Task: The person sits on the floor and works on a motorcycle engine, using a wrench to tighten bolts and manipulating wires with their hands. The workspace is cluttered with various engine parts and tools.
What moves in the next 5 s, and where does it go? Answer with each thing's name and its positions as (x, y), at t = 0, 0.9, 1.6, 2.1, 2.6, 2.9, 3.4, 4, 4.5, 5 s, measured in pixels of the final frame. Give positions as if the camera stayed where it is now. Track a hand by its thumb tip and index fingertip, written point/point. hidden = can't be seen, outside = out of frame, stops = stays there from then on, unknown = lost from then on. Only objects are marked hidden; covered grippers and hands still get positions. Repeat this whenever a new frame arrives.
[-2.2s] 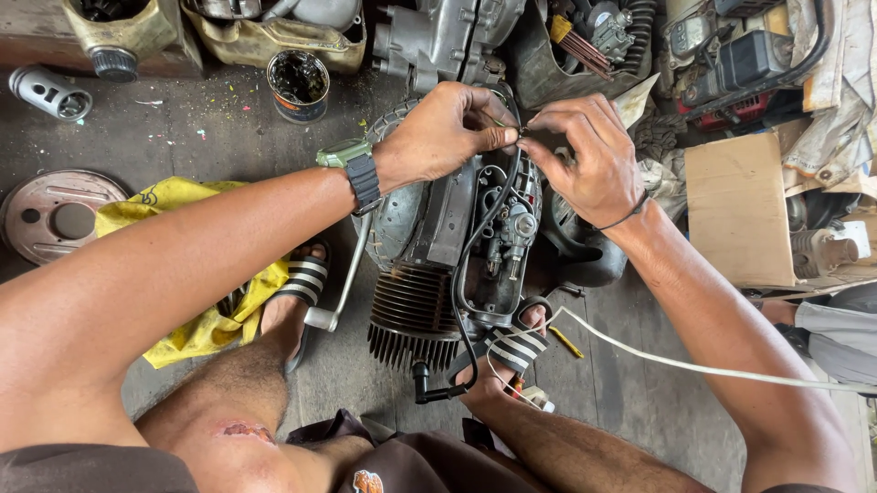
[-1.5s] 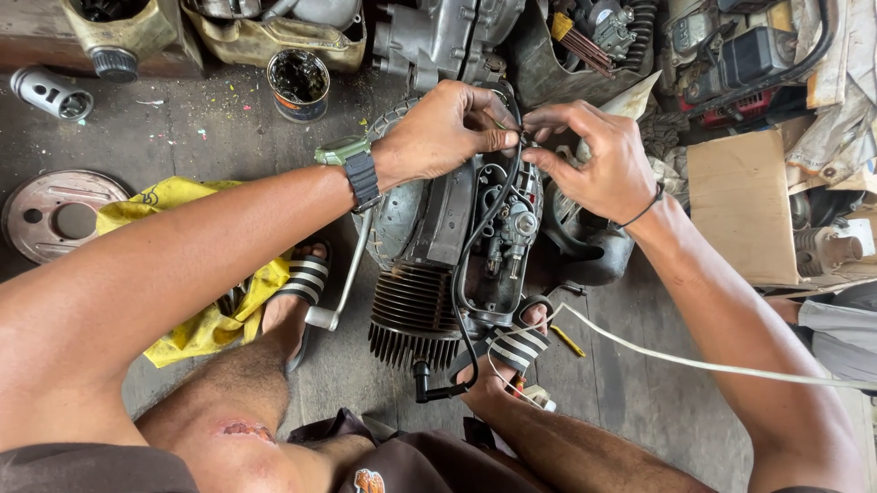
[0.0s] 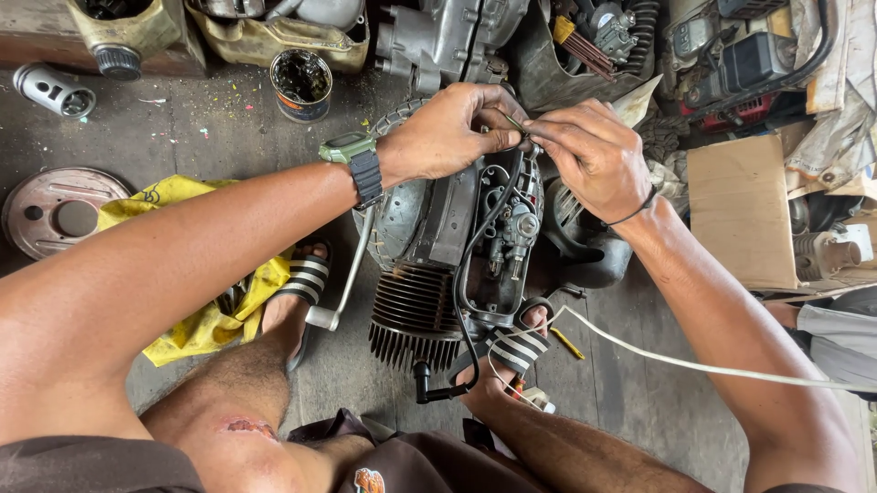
left hand: (516, 146)/(521, 129) (519, 139)/(523, 134) (518, 148)/(520, 126) (506, 139)/(525, 111) (518, 123)/(509, 103) (517, 125)/(517, 125) (522, 136)/(505, 142) (512, 130)/(503, 126) (521, 146)/(506, 125) (517, 133)/(518, 124)
right hand: (542, 139)/(531, 128) (540, 140)/(535, 132) (540, 138)/(544, 121) (538, 131)/(538, 150) (535, 129)/(543, 129) (541, 130)/(546, 125) (542, 131)/(544, 128) (537, 132)/(539, 137) (535, 130)/(536, 143) (536, 126)/(533, 142)

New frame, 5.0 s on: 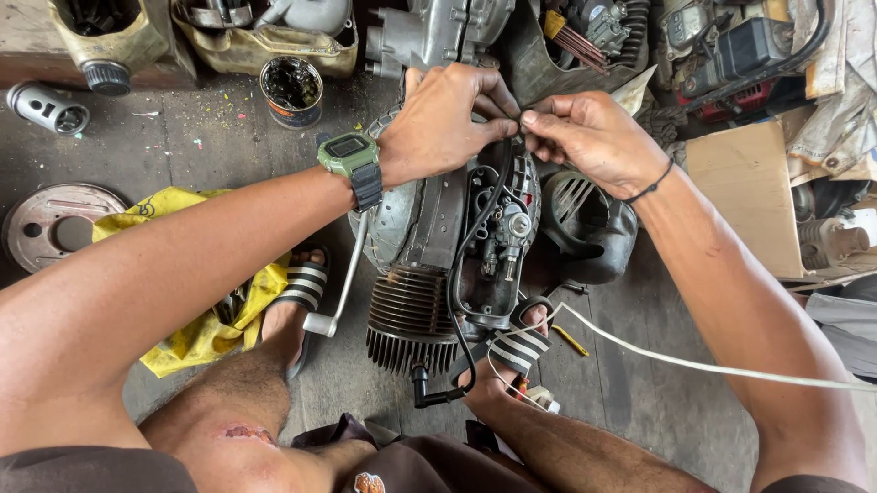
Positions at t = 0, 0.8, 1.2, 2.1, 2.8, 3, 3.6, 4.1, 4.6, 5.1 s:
left hand: (509, 130)/(510, 121) (508, 146)/(510, 126) (510, 136)/(506, 125) (508, 140)/(507, 129) (501, 133)/(499, 121) (501, 135)/(499, 123) (497, 131)/(499, 122) (496, 129)/(496, 114) (497, 129)/(497, 124) (493, 122)/(494, 106)
right hand: (528, 123)/(526, 138) (537, 131)/(528, 124) (525, 140)/(532, 147) (527, 133)/(531, 128) (537, 133)/(541, 97) (526, 128)/(529, 102) (521, 131)/(517, 142) (531, 129)/(534, 99) (519, 138)/(527, 148) (527, 142)/(536, 105)

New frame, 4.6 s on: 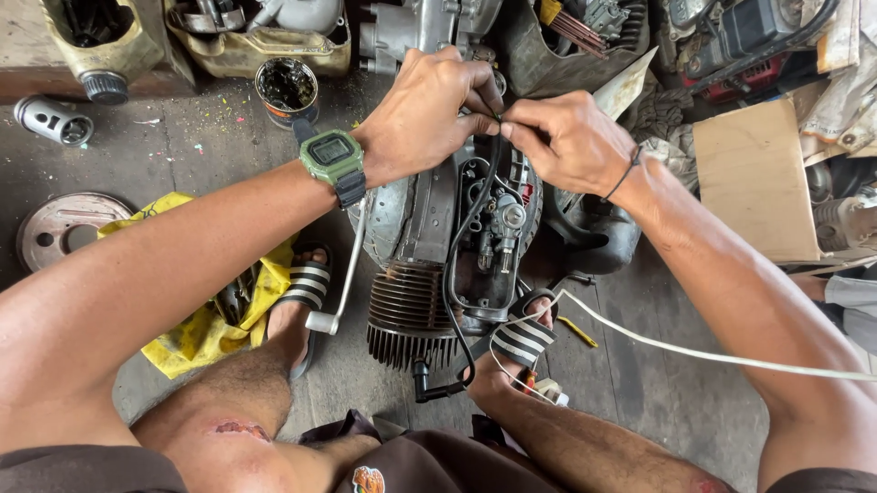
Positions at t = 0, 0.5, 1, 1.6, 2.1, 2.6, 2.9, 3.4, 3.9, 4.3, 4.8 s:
left hand: (486, 124)/(485, 118) (482, 116)/(482, 101) (482, 129)/(487, 116) (482, 123)/(485, 109) (481, 123)/(488, 107) (482, 123)/(487, 107) (483, 127)/(492, 114) (477, 125)/(490, 110) (480, 129)/(489, 115) (487, 124)/(498, 104) (491, 111)/(479, 109)
right hand: (510, 132)/(520, 141) (520, 135)/(527, 97) (515, 121)/(518, 113) (515, 127)/(528, 99) (506, 124)/(515, 129) (521, 125)/(527, 102) (516, 120)/(519, 120) (503, 127)/(503, 152) (517, 124)/(524, 117) (508, 120)/(506, 148) (518, 127)/(524, 136)

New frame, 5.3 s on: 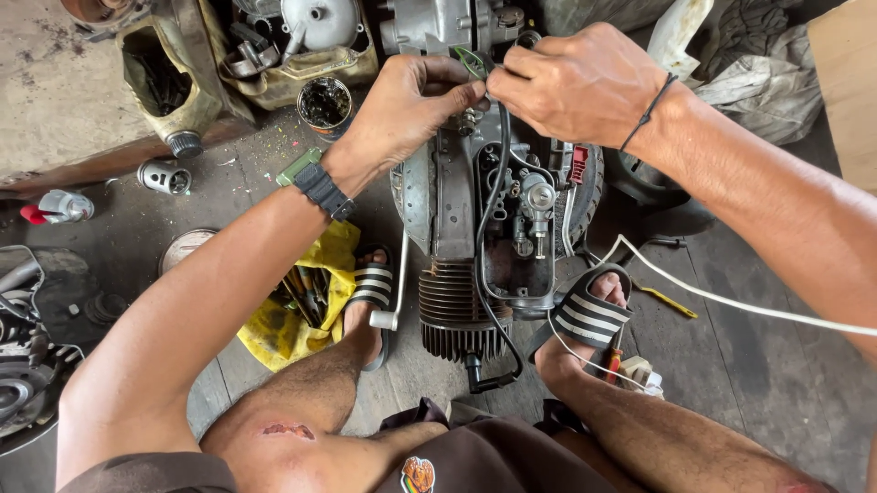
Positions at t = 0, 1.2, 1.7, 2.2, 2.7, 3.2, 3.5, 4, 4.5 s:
thin green and black wires: (478, 73) (489, 76) (487, 74) (483, 72) (477, 72) (479, 82) (455, 72) (459, 78) (493, 33)
left hand: (481, 95)/(484, 97) (481, 98)/(481, 87) (485, 100)/(478, 100) (478, 97)/(471, 93) (478, 103)/(464, 105) (477, 104)/(462, 104) (454, 99)/(452, 101) (463, 110)/(471, 104) (477, 86)/(477, 75)
right hand: (504, 78)/(519, 77) (518, 104)/(522, 84) (525, 89)/(508, 81) (500, 98)/(499, 110) (517, 85)/(499, 82) (490, 110)/(494, 100) (476, 97)/(480, 84) (489, 94)/(489, 84) (534, 37)/(532, 56)

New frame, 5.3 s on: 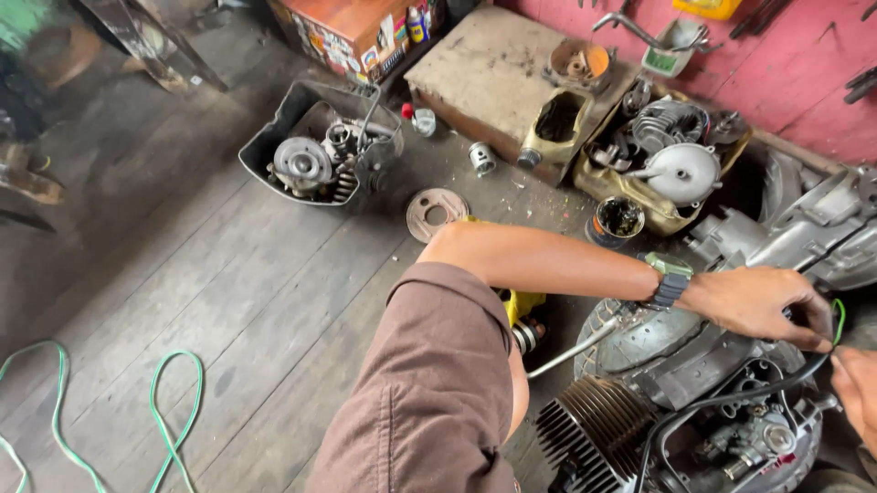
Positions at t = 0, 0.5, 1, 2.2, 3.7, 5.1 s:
thin green and black wires: (839, 326) (832, 349) (837, 340) (865, 335) (858, 335) (833, 344)
left hand: (821, 347)/(818, 346) (807, 363)/(811, 364) (813, 354)/(817, 354) (837, 352)/(841, 349) (838, 352)/(834, 353) (801, 355)/(795, 354)
right hand: (839, 372)/(837, 348) (839, 381)/(846, 381) (835, 376)/(845, 384) (857, 369)/(841, 377) (838, 372)/(836, 365) (817, 380)/(826, 391)

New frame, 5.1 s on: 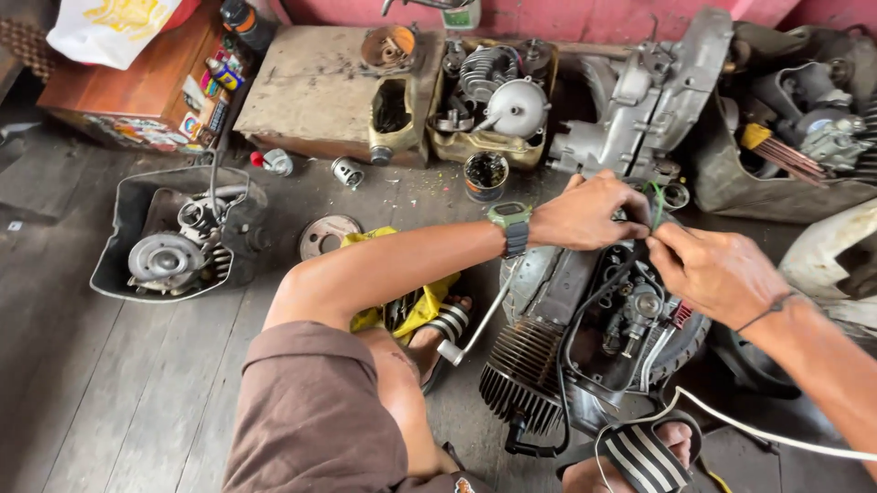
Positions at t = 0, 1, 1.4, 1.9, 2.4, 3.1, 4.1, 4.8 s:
thin green and black wires: (656, 211) (647, 197) (644, 197) (669, 170) (666, 165) (655, 166) (666, 176) (651, 200)
left hand: (639, 233)/(637, 232) (644, 213)/(642, 216) (636, 221)/(633, 220) (657, 201)/(656, 193) (663, 199)/(655, 195) (657, 196)/(647, 185) (658, 202)/(660, 200) (649, 224)/(644, 221)
right hand: (660, 247)/(670, 252) (674, 229)/(673, 215) (666, 227)/(663, 212) (685, 196)/(685, 195) (692, 195)/(692, 184) (666, 200)/(670, 186) (682, 201)/(681, 195) (667, 229)/(665, 223)

